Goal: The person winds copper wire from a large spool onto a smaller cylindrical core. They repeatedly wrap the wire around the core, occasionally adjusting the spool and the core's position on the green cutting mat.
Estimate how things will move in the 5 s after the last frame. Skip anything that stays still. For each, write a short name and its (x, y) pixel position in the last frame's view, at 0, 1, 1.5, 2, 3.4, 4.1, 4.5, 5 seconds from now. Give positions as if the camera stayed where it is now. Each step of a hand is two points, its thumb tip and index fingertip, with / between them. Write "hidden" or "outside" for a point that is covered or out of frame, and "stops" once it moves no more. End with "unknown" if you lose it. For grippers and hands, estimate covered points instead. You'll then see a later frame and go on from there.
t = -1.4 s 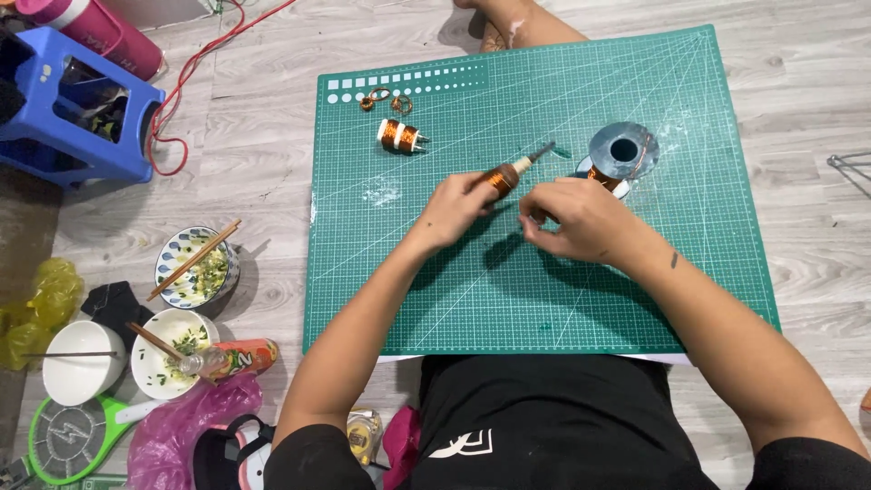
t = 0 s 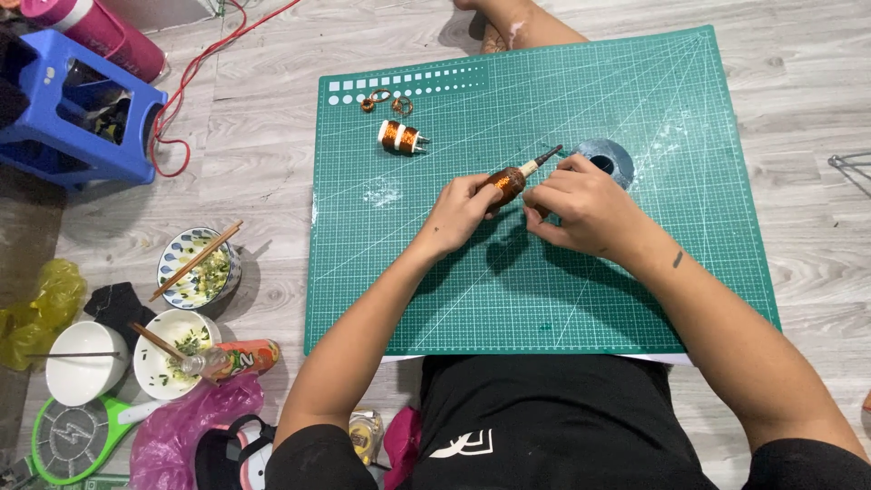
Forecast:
copper-wound cylindrical core with black tip: (512, 181) (474, 160) (455, 147) (453, 148) (478, 161) (474, 102) (155, 38) (120, 105)
large blue spool of copper wire: (599, 169) (577, 154) (591, 163) (597, 145) (587, 135) (529, 167) (528, 162) (545, 157)
left hand: (501, 191)/(496, 213) (493, 172)/(492, 179) (475, 156)/(463, 183) (473, 155)/(461, 183) (503, 176)/(494, 175) (508, 99)/(491, 115) (183, 37)/(207, 40) (134, 92)/(167, 114)
right hand: (529, 206)/(535, 206) (588, 151)/(599, 165) (611, 141)/(588, 158) (623, 115)/(623, 126) (595, 89)/(604, 102) (553, 168)/(528, 148) (560, 165)/(549, 120) (561, 180)/(560, 142)

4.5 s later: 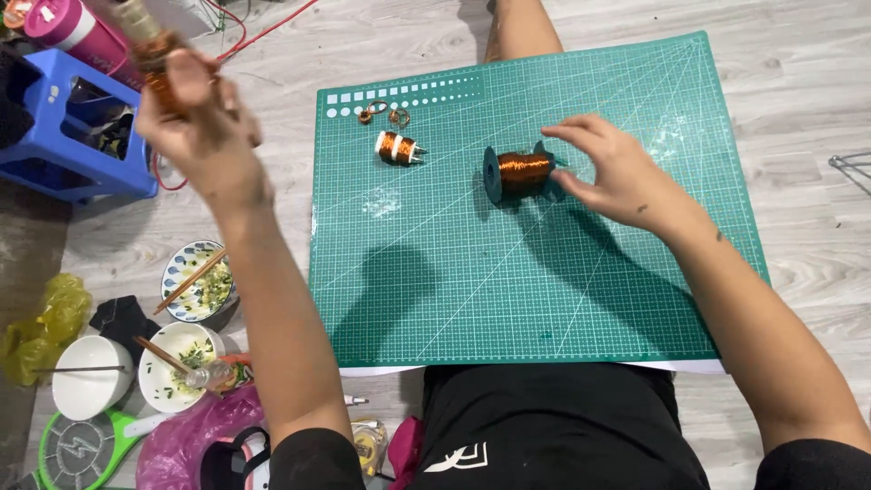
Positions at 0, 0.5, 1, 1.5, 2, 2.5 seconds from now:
copper-wound cylindrical core with black tip: (157, 57) (123, 121) (188, 129) (161, 151) (173, 145) (190, 147)
large blue spool of copper wire: (521, 171) (539, 166) (608, 157) (675, 125) (706, 81) (663, 65)
left hand: (183, 57)/(207, 58) (136, 109)/(168, 129) (204, 117)/(220, 132) (172, 137)/(189, 144) (186, 131)/(206, 148) (211, 133)/(215, 137)
right hand: (555, 173)/(543, 129) (558, 187)/(555, 150) (622, 189)/(612, 148) (699, 156)/(660, 128) (745, 85)/(690, 64) (677, 88)/(676, 70)

